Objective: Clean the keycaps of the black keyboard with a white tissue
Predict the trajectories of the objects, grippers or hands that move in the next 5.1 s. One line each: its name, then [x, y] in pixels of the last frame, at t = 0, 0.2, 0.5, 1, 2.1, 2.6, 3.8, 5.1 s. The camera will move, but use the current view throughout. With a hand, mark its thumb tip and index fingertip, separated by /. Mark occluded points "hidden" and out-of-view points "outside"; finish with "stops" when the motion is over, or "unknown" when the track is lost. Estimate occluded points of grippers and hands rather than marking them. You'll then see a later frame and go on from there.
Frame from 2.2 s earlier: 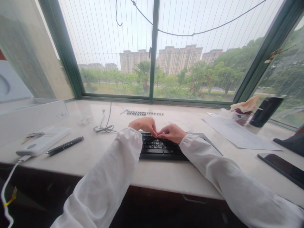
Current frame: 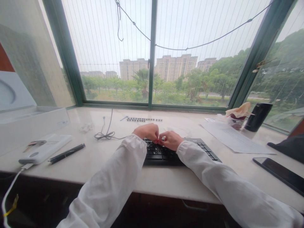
left hand: [155, 143]/[157, 143] [155, 143]/[156, 141] [158, 143]/[154, 141] [157, 144]/[154, 140] [154, 143]/[153, 141] [154, 144]/[153, 142] [138, 127]/[137, 126] [145, 121]/[144, 119]
right hand: [159, 143]/[158, 143] [159, 143]/[159, 143] [158, 143]/[159, 143] [156, 142]/[158, 143] [158, 143]/[159, 143] [158, 143]/[159, 144] [178, 137]/[180, 136] [178, 131]/[179, 131]

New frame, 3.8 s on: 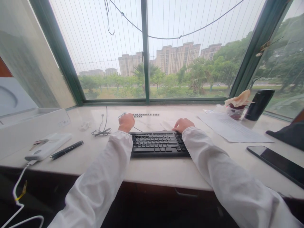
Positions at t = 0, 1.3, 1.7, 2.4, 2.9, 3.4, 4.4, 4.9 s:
black keycap: hidden hidden hidden [146, 112] [165, 122] [162, 120] [162, 121] [164, 123]
left hand: [133, 122]/[133, 121] [142, 117]/[141, 115] [141, 116]/[141, 115] [147, 113]/[147, 112] [165, 123]/[164, 122] [162, 121]/[164, 121] [164, 124]/[165, 116] [164, 124]/[164, 121]
right hand: [173, 130]/[176, 129] [173, 124]/[174, 124] [173, 123]/[174, 123] [172, 122]/[174, 122] [168, 119]/[168, 121] [163, 118]/[162, 120] [163, 123]/[164, 120] [163, 121]/[163, 120]

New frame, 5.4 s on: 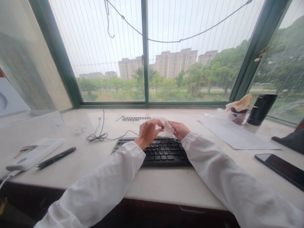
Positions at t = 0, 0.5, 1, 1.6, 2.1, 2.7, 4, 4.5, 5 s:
white tissue: [168, 128] [163, 129] [166, 130] [166, 127] [165, 124] [165, 124] [157, 129] stops
black keycap: [162, 127] [162, 126] [163, 124] [163, 123] hidden hidden [149, 138] [147, 140] [147, 140]
left hand: [163, 129]/[162, 126] [162, 127]/[162, 126] [163, 126]/[164, 123] [164, 125]/[164, 124] [163, 121]/[164, 121] [164, 121]/[164, 120] [149, 138]/[148, 137] [147, 142]/[147, 140] [147, 143]/[148, 140]
right hand: [165, 122]/[163, 122] [161, 127]/[158, 126] [162, 123]/[160, 124] [164, 121]/[161, 123] [165, 121]/[164, 119] [165, 120]/[165, 121] [157, 132]/[156, 132] [154, 137]/[153, 139] [154, 138]/[153, 140]

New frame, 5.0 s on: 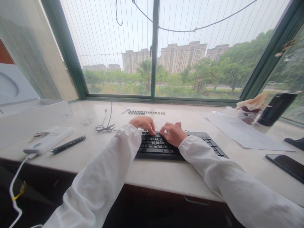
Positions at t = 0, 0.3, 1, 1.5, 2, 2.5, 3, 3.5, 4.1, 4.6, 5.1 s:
right hand: [161, 133]/[161, 135] [158, 134]/[158, 136] [155, 135]/[155, 135] stops

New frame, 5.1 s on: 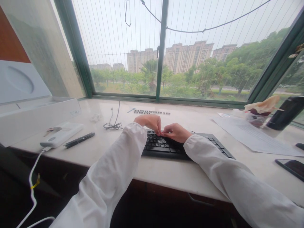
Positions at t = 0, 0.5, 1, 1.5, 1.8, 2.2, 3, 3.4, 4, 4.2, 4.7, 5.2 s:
white tissue: [169, 126] [169, 126] [169, 126] [169, 126] [169, 126] [169, 126] [169, 126] [169, 126] [169, 126] [169, 126] [172, 122] [176, 127]
black keycap: hidden hidden hidden hidden hidden hidden hidden hidden hidden [152, 111] [170, 111] [174, 122]
left hand: [160, 137]/[160, 133] [160, 137]/[161, 133] [160, 136]/[161, 133] [160, 136]/[161, 133] [159, 136]/[161, 134] [158, 131]/[158, 130] [142, 116]/[140, 114] [149, 113]/[148, 114] [150, 113]/[151, 112] [153, 112]/[152, 111] [171, 115]/[170, 113] [178, 125]/[174, 124]
right hand: [161, 135]/[163, 136] [161, 135]/[163, 136] [161, 134]/[162, 136] [161, 135]/[162, 135] [161, 136]/[163, 137] [167, 127]/[167, 128] [178, 127]/[179, 129] [178, 126]/[180, 129] [178, 126]/[179, 128] [178, 126]/[180, 128] [185, 119]/[184, 123] [175, 121]/[174, 123]

